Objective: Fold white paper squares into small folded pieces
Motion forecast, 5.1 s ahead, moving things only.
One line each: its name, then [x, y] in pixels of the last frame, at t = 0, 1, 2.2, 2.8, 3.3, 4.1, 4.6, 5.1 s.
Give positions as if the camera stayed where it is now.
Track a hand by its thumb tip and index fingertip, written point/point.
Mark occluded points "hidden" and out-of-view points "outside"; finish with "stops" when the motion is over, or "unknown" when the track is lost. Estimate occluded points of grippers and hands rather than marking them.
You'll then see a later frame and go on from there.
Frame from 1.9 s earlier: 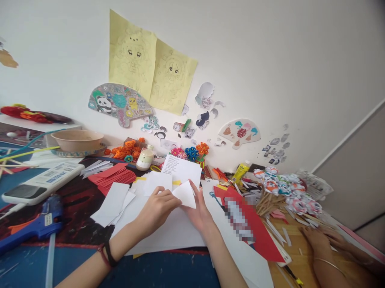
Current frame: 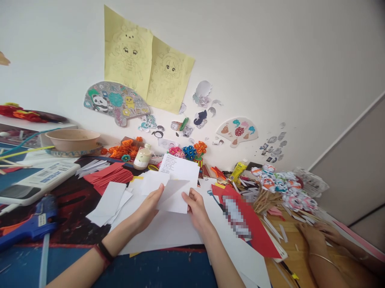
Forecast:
white paper square: [174, 196] [177, 202] [174, 199] [179, 192] [180, 193] [173, 204] [170, 209] [169, 213]
left hand: [164, 186]/[177, 188] [177, 196]/[180, 197] [164, 195]/[173, 186] [166, 204]/[181, 187] [176, 207]/[181, 187] [174, 196]/[174, 197] [172, 193]/[175, 197] [170, 190]/[168, 199]
right hand: [184, 193]/[184, 194] [180, 196]/[187, 203] [180, 195]/[174, 195] [180, 195]/[173, 190] [184, 192]/[175, 193] [184, 193]/[182, 196] [181, 197]/[179, 199] [180, 199]/[182, 205]

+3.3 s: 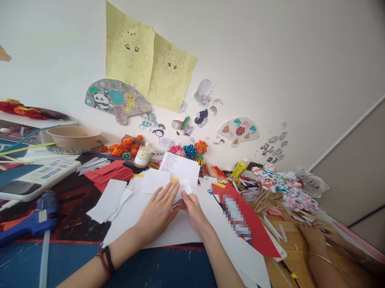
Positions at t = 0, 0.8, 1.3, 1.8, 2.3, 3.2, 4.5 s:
white paper square: [181, 191] [174, 202] [171, 207] [170, 210] [174, 210] [177, 204] [177, 197]
left hand: [177, 205]/[182, 185] [175, 194]/[175, 195] [173, 190]/[175, 195] [171, 188]/[169, 197] [172, 190]/[166, 202] [175, 193]/[171, 205] [175, 196]/[169, 204]
right hand: [185, 190]/[176, 191] [185, 191]/[183, 194] [182, 195]/[180, 197] [181, 197]/[183, 203] [183, 195]/[186, 202] [188, 191]/[190, 197] [188, 190]/[188, 194]

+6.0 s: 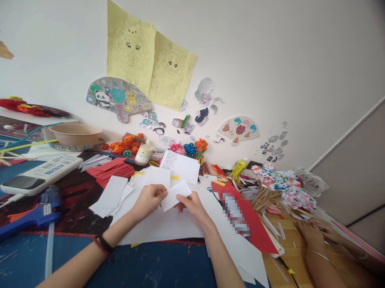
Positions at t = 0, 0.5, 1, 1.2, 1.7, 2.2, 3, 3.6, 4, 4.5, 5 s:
white paper square: [175, 195] [169, 211] [180, 199] [178, 197] [174, 197] [175, 213] [172, 193] [176, 202] [183, 192] [179, 189] [179, 190]
left hand: [168, 192]/[166, 200] [169, 199]/[169, 204] [167, 196]/[164, 203] [165, 193]/[162, 200] [168, 187]/[159, 195] [171, 194]/[160, 202] [166, 185]/[164, 190] [172, 195]/[169, 202] [169, 193]/[168, 198] [177, 200]/[176, 185] [170, 200]/[177, 192]
right hand: [179, 194]/[176, 199] [175, 200]/[174, 204] [186, 191]/[187, 197] [186, 190]/[188, 197] [182, 192]/[179, 195] [176, 200]/[175, 204] [174, 198]/[174, 186] [178, 195]/[176, 199] [185, 188]/[186, 196] [181, 192]/[178, 187] [178, 196]/[174, 187]

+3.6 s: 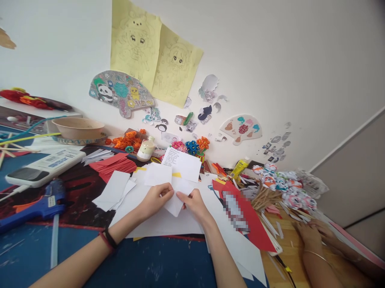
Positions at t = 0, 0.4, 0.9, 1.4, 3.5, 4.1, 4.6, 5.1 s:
white paper square: [177, 198] [185, 189] [181, 185] [181, 186] [183, 195] [185, 180] [182, 187] [179, 190]
left hand: [174, 191]/[171, 198] [171, 189]/[170, 193] [179, 196]/[178, 181] [172, 196]/[179, 188] [179, 230]/[187, 234] [181, 192]/[183, 174] [178, 189]/[178, 183] [177, 190]/[177, 194]
right hand: [180, 192]/[178, 195] [187, 185]/[187, 193] [183, 189]/[179, 183] [180, 192]/[177, 184] [183, 188]/[180, 183] [186, 186]/[187, 176] [185, 190]/[181, 180] [182, 190]/[181, 184]

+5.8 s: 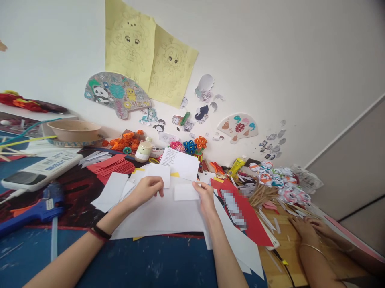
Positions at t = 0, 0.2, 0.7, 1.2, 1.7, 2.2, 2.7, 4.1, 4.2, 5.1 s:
white paper square: [186, 192] [180, 190] [172, 211] [155, 182] [171, 194] [177, 202] [180, 196] [173, 193] [173, 195] [169, 216]
left hand: [163, 185]/[162, 193] [167, 182]/[169, 186] [171, 193]/[166, 199] [151, 170]/[149, 175] [170, 187]/[169, 191] [169, 198]/[168, 205] [161, 193]/[159, 201] [165, 185]/[170, 185] [166, 184]/[170, 190] [172, 194]/[173, 197]
right hand: [194, 182]/[194, 187] [190, 183]/[188, 188] [173, 199]/[171, 203] [177, 196]/[176, 203] [180, 187]/[177, 190] [185, 185]/[190, 196] [189, 184]/[197, 194] [181, 189]/[178, 183] [182, 190]/[178, 184] [176, 195]/[175, 198]

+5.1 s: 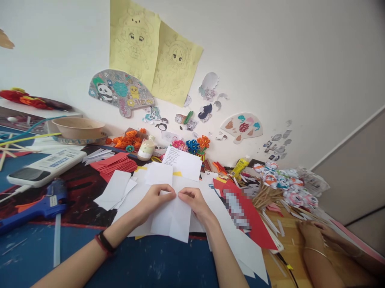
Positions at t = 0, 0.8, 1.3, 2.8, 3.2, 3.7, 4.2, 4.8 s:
white paper square: [172, 216] [173, 214] [174, 210] [172, 211] [173, 211] [176, 203] [173, 201] [173, 201]
left hand: [176, 193]/[176, 197] [178, 192]/[178, 196] [177, 190]/[178, 194] [172, 191]/[169, 195] [173, 190]/[170, 195] [173, 190]/[171, 194] [172, 190]/[166, 199] [172, 190]/[160, 200]
right hand: [180, 194]/[178, 197] [180, 194]/[179, 198] [181, 191]/[179, 195] [178, 195]/[178, 198] [178, 195]/[178, 197] [180, 193]/[180, 198] [179, 194]/[177, 188] [179, 194]/[177, 190]

